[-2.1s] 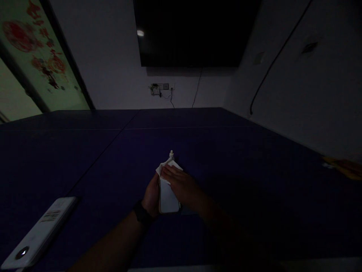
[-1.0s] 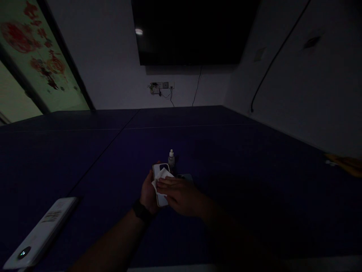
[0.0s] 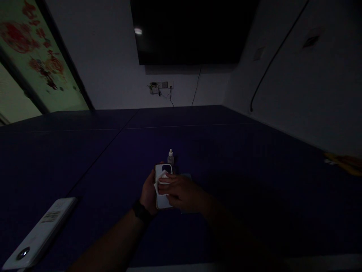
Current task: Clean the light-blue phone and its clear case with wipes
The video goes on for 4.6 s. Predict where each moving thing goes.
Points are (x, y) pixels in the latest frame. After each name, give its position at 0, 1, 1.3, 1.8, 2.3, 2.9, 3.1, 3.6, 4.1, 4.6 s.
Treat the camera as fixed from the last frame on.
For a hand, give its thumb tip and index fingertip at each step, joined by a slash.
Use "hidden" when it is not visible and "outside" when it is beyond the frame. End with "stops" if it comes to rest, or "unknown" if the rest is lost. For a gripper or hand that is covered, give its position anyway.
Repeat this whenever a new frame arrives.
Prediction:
clear phone case: (164, 186) (165, 185) (164, 185) (161, 183) (160, 182) (156, 179) (156, 180) (157, 182) (159, 184) (155, 180)
white wipe: (162, 182) (191, 159) (168, 169) (164, 174) (166, 172) (163, 176) (163, 184) (162, 191) (168, 176) (161, 188)
left hand: (157, 169)/(165, 166) (156, 167)/(168, 163) (157, 166)/(166, 163) (153, 164)/(160, 161) (153, 164)/(160, 159) (149, 162)/(156, 157) (150, 162)/(158, 157) (154, 163)/(163, 159) (157, 164)/(167, 163) (151, 162)/(159, 157)
right hand: (165, 195)/(154, 192) (192, 158)/(183, 156) (166, 179)/(158, 170) (166, 186)/(156, 179) (169, 182)/(159, 179) (166, 189)/(159, 185) (166, 194)/(161, 193) (166, 194)/(163, 194) (167, 187)/(164, 187) (166, 194)/(160, 193)

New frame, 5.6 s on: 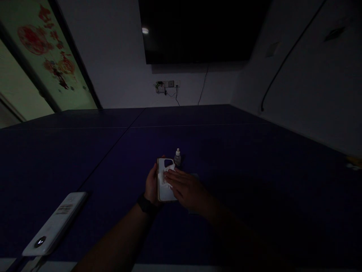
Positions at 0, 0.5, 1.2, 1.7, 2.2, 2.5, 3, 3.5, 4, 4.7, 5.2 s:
white wipe: (169, 175) (170, 181) (166, 173) (163, 185) (164, 178) (167, 178) (164, 182) (163, 180) (162, 180) (161, 181) (164, 176)
right hand: (173, 189)/(162, 182) (174, 189)/(163, 184) (162, 211)/(159, 179) (163, 212)/(157, 186) (162, 210)/(159, 180) (162, 208)/(159, 179) (162, 205)/(158, 189) (161, 209)/(156, 184) (159, 219)/(156, 183) (159, 220)/(155, 185) (160, 218)/(157, 183)

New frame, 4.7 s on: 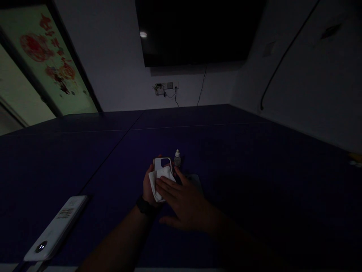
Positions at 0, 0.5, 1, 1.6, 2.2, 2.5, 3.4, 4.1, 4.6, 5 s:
white wipe: (161, 182) (164, 177) (160, 184) (160, 186) (164, 183) (163, 183) (166, 181) (168, 180) (167, 189) (171, 178)
right hand: (159, 222)/(155, 187) (160, 220)/(157, 184) (160, 229)/(154, 190) (160, 228)/(154, 192) (165, 213)/(158, 193) (168, 207)/(161, 192) (170, 204)/(163, 187) (172, 200)/(163, 188) (170, 208)/(162, 196) (170, 199)/(163, 184)

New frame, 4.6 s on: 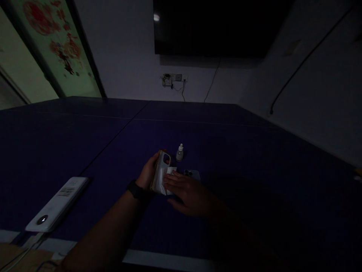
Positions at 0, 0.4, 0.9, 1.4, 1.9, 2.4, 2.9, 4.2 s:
white wipe: (168, 181) (173, 171) (170, 177) (171, 178) (172, 171) (172, 173) (176, 167) (166, 183)
left hand: (160, 153)/(168, 153) (162, 154)/(170, 153) (160, 153)/(169, 153) (162, 154)/(170, 153) (162, 154)/(170, 154) (162, 155)/(171, 155) (165, 156)/(177, 160) (158, 177)/(151, 156)
right hand: (169, 199)/(162, 187) (170, 190)/(164, 175) (167, 199)/(161, 182) (168, 197)/(162, 180) (169, 195)/(164, 176) (169, 197)/(164, 178) (172, 184)/(171, 165) (169, 186)/(160, 180)

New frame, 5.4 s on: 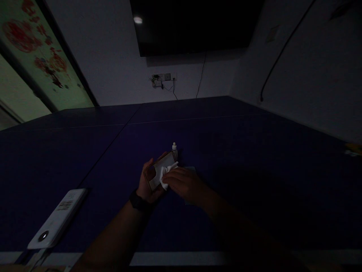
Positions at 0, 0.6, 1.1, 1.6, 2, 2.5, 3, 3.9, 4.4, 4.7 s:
white wipe: (167, 175) (160, 179) (161, 180) (169, 170) (173, 167) (174, 167) (185, 163) (186, 162) (159, 182) (155, 190)
left hand: (154, 158)/(168, 154) (148, 161)/(155, 150) (147, 161)/(156, 150) (151, 162)/(159, 150) (153, 163)/(161, 151) (155, 162)/(163, 152) unknown
right hand: (167, 183)/(160, 185) (163, 194)/(152, 189) (163, 192)/(153, 188) (169, 179)/(160, 176) (172, 177)/(163, 173) (172, 177)/(165, 174) (191, 154)/(185, 159) (190, 158)/(185, 164) (159, 206)/(150, 191) (162, 204)/(150, 199)

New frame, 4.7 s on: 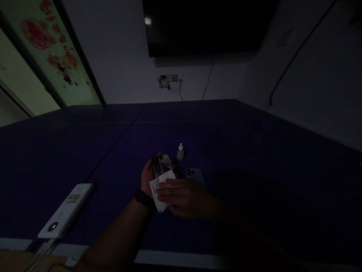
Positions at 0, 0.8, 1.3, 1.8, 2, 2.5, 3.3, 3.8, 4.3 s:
clear phone case: (164, 175) (158, 172) (163, 174) (168, 179) (169, 181) (171, 182) stops
white wipe: (162, 190) (168, 179) (166, 179) (170, 179) (174, 171) (174, 177) (179, 167) (177, 169) (180, 171)
left hand: (155, 157)/(164, 156) (149, 157)/(158, 153) (152, 158)/(162, 155) (159, 160)/(169, 156) (161, 161)/(171, 157) (164, 162)/(173, 160) (165, 162)/(175, 160) stops
right hand: (169, 204)/(157, 198) (170, 206)/(159, 184) (164, 212)/(158, 180) (169, 205)/(162, 179) (171, 198)/(167, 171) (173, 195)/(164, 179) (177, 182)/(169, 168) stops

